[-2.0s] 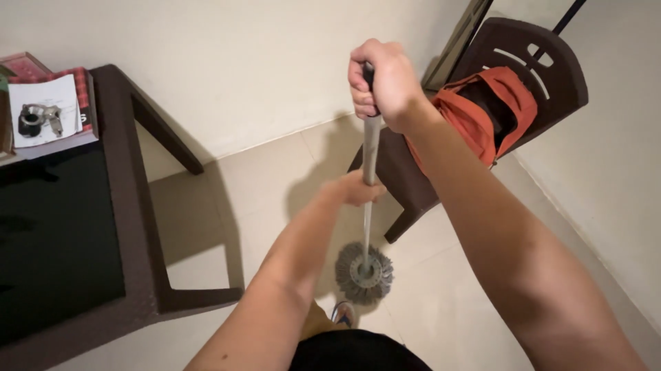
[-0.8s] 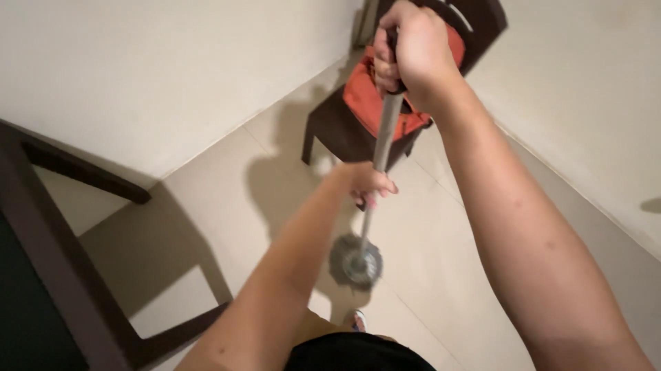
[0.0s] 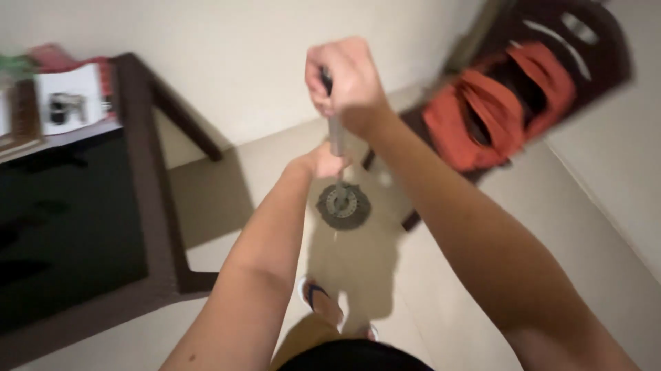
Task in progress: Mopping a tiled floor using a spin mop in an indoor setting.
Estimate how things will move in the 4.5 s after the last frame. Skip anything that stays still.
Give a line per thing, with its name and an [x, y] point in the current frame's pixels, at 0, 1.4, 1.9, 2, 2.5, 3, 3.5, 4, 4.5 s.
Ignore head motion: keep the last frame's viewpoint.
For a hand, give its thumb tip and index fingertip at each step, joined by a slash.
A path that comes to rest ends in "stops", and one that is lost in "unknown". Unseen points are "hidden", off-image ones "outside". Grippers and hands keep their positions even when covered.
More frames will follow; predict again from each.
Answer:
spin mop with grey head: [342, 200] [324, 239] [211, 277] [192, 291] [171, 348] [182, 276] [247, 236] [320, 248] [216, 323]
left hand: [353, 157]/[346, 163] [321, 187]/[319, 191] [210, 227]/[212, 230] [194, 239]/[194, 241] [178, 263]/[183, 271] [191, 213]/[194, 217] [265, 177]/[270, 190] [324, 186]/[326, 194] [239, 236]/[242, 242]
right hand: [318, 45]/[327, 90] [226, 99]/[257, 133] [21, 201]/[82, 229] outside/[57, 249] outside/[19, 242] [7, 206]/[72, 224] [149, 94]/[190, 134] [202, 95]/[238, 128] [115, 145]/[158, 179]

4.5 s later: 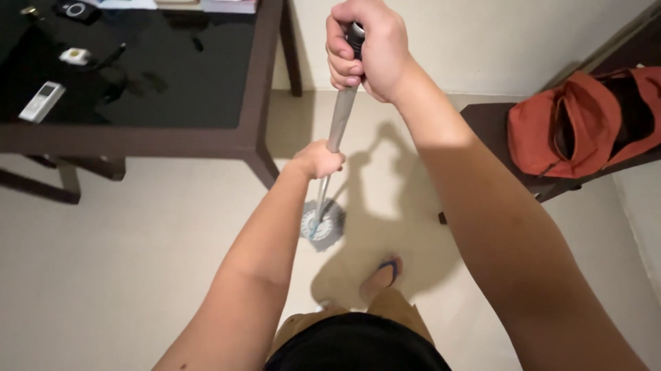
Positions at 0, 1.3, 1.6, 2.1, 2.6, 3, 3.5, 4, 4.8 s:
spin mop with grey head: [318, 216] [426, 282] [341, 273] [262, 295] [166, 311] [141, 320] [195, 309] [188, 357] outside
left hand: [341, 159]/[339, 167] [414, 211]/[409, 217] [332, 205]/[327, 212] [275, 218]/[273, 222] [202, 237]/[205, 239] [184, 240]/[187, 236] [219, 240]/[220, 227] [228, 261]/[234, 245] outside/[163, 363]
right hand: [341, 6]/[358, 51] [476, 111]/[480, 152] [357, 129]/[375, 168] [217, 170]/[251, 204] [14, 254]/[63, 276] outside/[10, 321] [29, 336]/[76, 355] outside outside

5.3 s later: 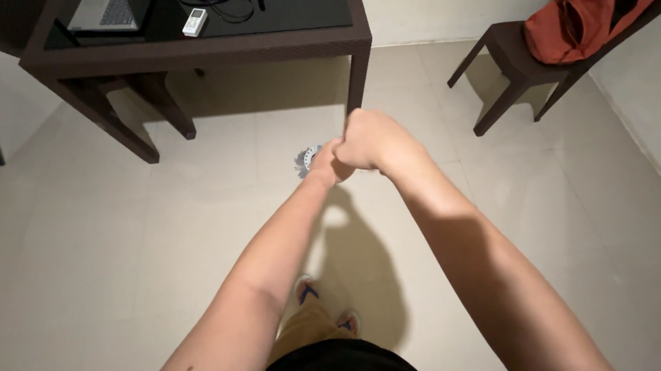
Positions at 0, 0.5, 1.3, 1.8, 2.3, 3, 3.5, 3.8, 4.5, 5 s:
spin mop with grey head: [309, 160] [300, 148] [307, 94] [335, 80] [339, 80] [360, 90] [358, 86] [375, 92] [357, 94] [337, 97]
left hand: [360, 153]/[356, 144] [333, 162]/[333, 160] [334, 127]/[341, 122] [341, 112]/[350, 112] [346, 120]/[347, 115] [359, 113]/[362, 104] [370, 87]/[372, 80] [373, 90]/[373, 82] [351, 110]/[350, 105] [348, 120]/[343, 113]
right hand: [345, 146]/[347, 145] [330, 178]/[333, 181] [323, 131]/[327, 134] [343, 117]/[346, 111] [346, 124]/[342, 122] [364, 122]/[359, 122] [371, 94]/[372, 93] [364, 93]/[365, 97] [348, 120]/[353, 123] [354, 141]/[358, 143]

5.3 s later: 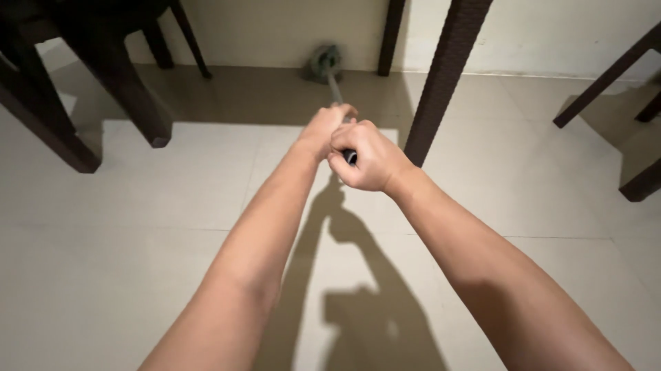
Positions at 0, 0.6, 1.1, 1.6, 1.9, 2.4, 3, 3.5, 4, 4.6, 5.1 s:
spin mop with grey head: [328, 68] [362, 63] [292, 63] [345, 66] [393, 68] [339, 60] [288, 62] [323, 72] [355, 73] [297, 72] [258, 83]
left hand: [348, 127]/[355, 117] [363, 122]/[363, 123] [323, 124]/[321, 119] [355, 118]/[356, 113] [377, 112]/[376, 112] [343, 112]/[342, 107] [334, 133]/[331, 121] [366, 162]/[362, 150] [373, 163]/[374, 155] [316, 141]/[321, 128] [321, 137]/[318, 125]
right hand: [336, 157]/[344, 160] [342, 164]/[342, 162] [316, 155]/[323, 155] [341, 130]/[345, 134] [343, 141]/[347, 146] [322, 144]/[328, 145] [329, 156]/[341, 156] [357, 192]/[371, 195] [365, 199]/[377, 200] [305, 167]/[316, 166] [305, 141]/[315, 160]

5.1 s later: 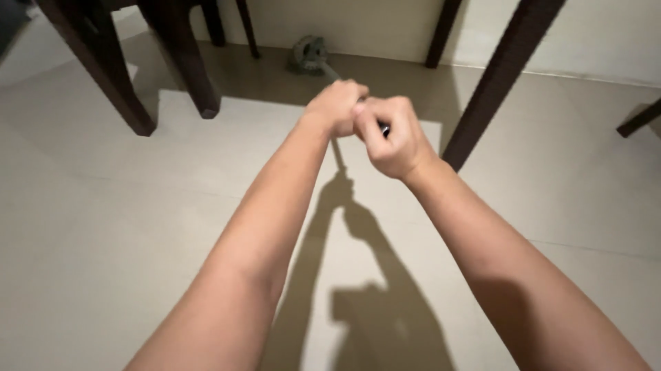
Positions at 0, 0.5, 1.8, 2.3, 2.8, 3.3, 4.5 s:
spin mop with grey head: [313, 57] [401, 59] [471, 76] [348, 46] [302, 52] [409, 47] [295, 57]
left hand: [366, 116]/[363, 105] [444, 104]/[446, 95] [444, 131]/[443, 124] [342, 99]/[333, 99] [323, 85]/[327, 90] [413, 89]/[415, 93] [310, 106]/[308, 110]
right hand: [357, 114]/[364, 134] [443, 77]/[437, 103] [421, 165]/[434, 173] [290, 150]/[314, 153] [288, 95]/[298, 114] [377, 92]/[382, 108] [265, 129]/[280, 135]

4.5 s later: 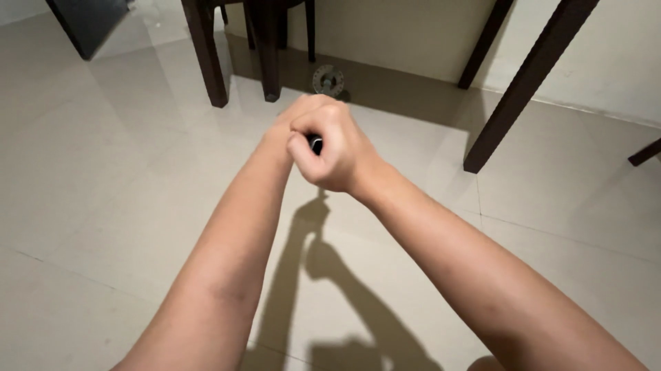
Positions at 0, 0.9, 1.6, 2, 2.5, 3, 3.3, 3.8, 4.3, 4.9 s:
spin mop with grey head: [328, 82] [442, 108] [334, 86] [360, 90] [409, 102] [393, 87] [379, 100] [376, 131] [380, 122] [394, 125]
left hand: [335, 123]/[333, 126] [351, 170]/[347, 174] [319, 208]/[318, 213] [357, 159]/[355, 166] [374, 130]/[373, 140] [370, 158]/[376, 155] [377, 160]/[382, 157] [376, 174]/[380, 175] [379, 165]/[383, 167] [383, 165]/[386, 165]
right hand: [300, 140]/[311, 146] [323, 115]/[330, 131] [257, 108]/[268, 127] [259, 87]/[276, 114] [311, 101]/[318, 120] [295, 190]/[308, 205] [295, 183]/[303, 203] [289, 182]/[290, 196] [304, 181]/[311, 200] [281, 178]/[293, 194]

